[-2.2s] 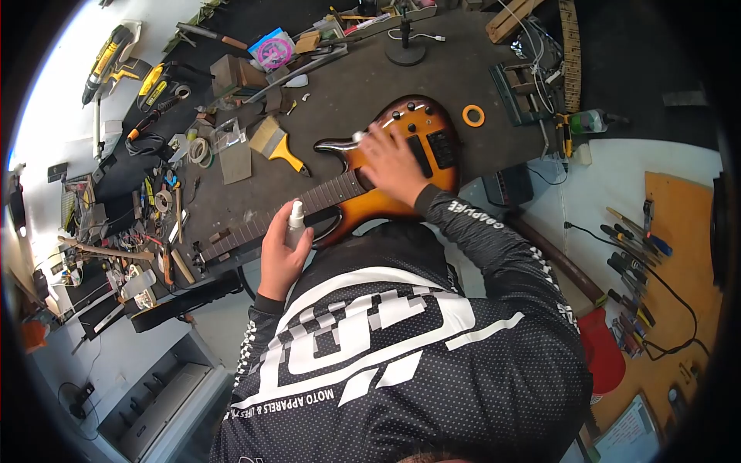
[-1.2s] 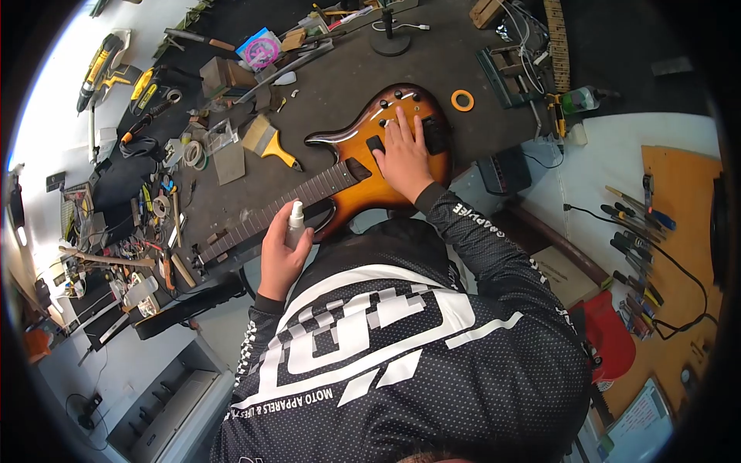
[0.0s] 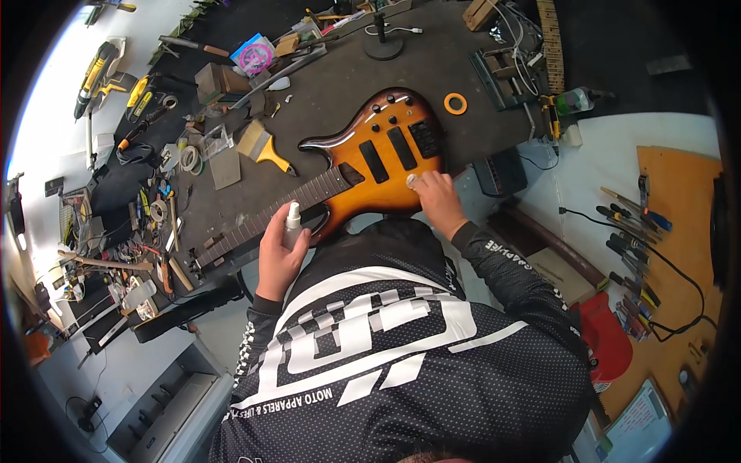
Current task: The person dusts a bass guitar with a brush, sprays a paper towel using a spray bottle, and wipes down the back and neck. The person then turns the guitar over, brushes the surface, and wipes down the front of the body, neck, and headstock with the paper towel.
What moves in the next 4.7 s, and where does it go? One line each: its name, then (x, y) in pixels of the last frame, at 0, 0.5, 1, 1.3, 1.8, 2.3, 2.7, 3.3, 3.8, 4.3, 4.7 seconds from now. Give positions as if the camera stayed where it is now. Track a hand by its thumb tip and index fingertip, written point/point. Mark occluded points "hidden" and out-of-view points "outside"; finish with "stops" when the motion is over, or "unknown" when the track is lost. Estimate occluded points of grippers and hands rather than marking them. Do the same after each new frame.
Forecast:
small clear spray bottle: (292, 226) (303, 224) (286, 244) (276, 261) (255, 289) (249, 306) (246, 313) (248, 317) (245, 327) (228, 307) (179, 290)
crumpled white paper towel: (411, 179) (399, 121) (364, 183) (315, 145) (304, 151) (353, 194) (298, 235) (385, 196) (282, 252) (283, 263) (289, 259)
left hand: (306, 232)/(292, 204) (316, 233)/(304, 203) (297, 251)/(280, 225) (285, 267)/(266, 243) (260, 295)/(244, 277) (254, 313)/(239, 296) (250, 324)/(236, 306) (252, 326)/(239, 308) (248, 334)/(235, 319) (232, 316)/(219, 301) (181, 291)/(169, 287)
right hand: (418, 191)/(412, 183) (404, 140)/(399, 128) (377, 195)/(365, 188) (327, 151)/(317, 147) (327, 157)/(306, 150) (357, 203)/(351, 192) (308, 246)/(296, 240) (387, 209)/(380, 194) (292, 260)/(286, 256) (288, 266)/(285, 264) (288, 262)/(288, 255)

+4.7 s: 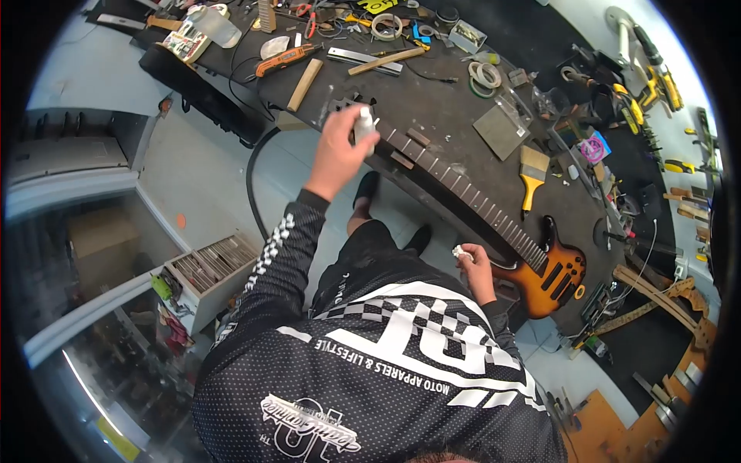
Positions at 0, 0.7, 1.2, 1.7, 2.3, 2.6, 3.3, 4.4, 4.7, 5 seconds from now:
small clear spray bottle: (364, 127) (430, 77) (421, 74) (421, 74) (414, 75) (385, 110) (384, 141) (413, 109) (438, 102) (443, 103)
crumpled white paper towel: (461, 252) (403, 187) (378, 135) (354, 135) (326, 123) (332, 98) (341, 115) (319, 130) (330, 98) (338, 97)
left hand: (376, 137)/(368, 110) (427, 83)/(436, 70) (365, 131)/(367, 134) (351, 137)/(350, 134) (318, 126)/(316, 113) (326, 103)/(323, 83) (338, 125)/(333, 109) (315, 130)/(316, 125) (327, 103)/(327, 97) (334, 100)/(337, 96)
right hand: (461, 254)/(462, 247) (413, 187)/(408, 184) (392, 133)/(388, 134) (358, 139)/(357, 135) (408, 79)/(412, 67) (374, 116)/(371, 92) (368, 154)/(358, 108) (409, 118)/(411, 86) (433, 105)/(439, 89) (433, 106)/(460, 89)

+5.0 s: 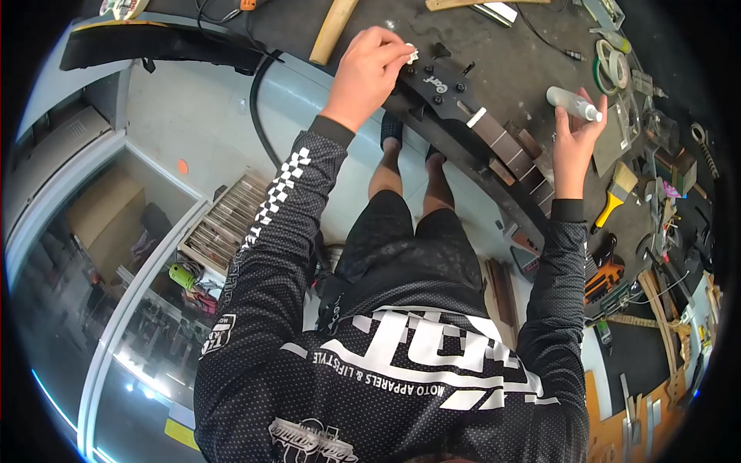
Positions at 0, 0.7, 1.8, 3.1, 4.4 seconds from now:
crumpled white paper towel: (411, 53) (414, 51) (464, 82) hidden hidden
left hand: (405, 58)/(410, 50) (408, 51)/(415, 42) (467, 75)/(470, 67) (462, 117)/(475, 118) (463, 115)/(467, 114)
right hand: (560, 104)/(599, 95) (533, 150)/(568, 133) (537, 149)/(566, 135) (535, 151)/(561, 136) (536, 151)/(558, 136)

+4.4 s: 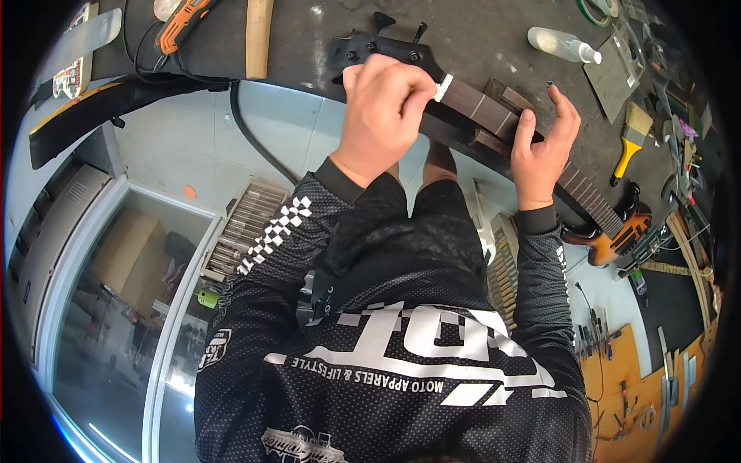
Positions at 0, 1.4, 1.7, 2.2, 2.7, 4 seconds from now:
crumpled white paper towel: hidden (420, 75) (404, 61) (401, 47) (393, 48) (377, 79)
left hand: (424, 91)/(426, 89) (409, 72)/(410, 68) (392, 55)/(390, 48) (399, 39)/(396, 33) (387, 43)/(384, 41) (387, 90)/(384, 93)

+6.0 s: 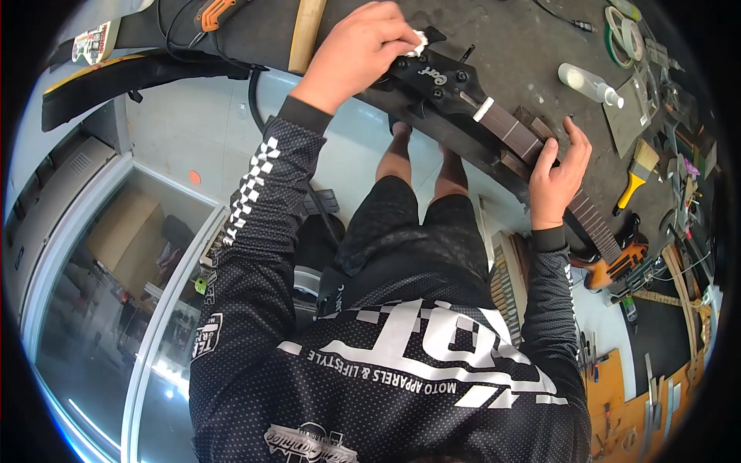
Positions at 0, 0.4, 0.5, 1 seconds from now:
crumpled white paper towel: (417, 43) (441, 59) (436, 50) (418, 52)
left hand: (414, 47)/(413, 44) (439, 51)/(439, 48) (429, 46)/(426, 42) (407, 67)/(407, 64)

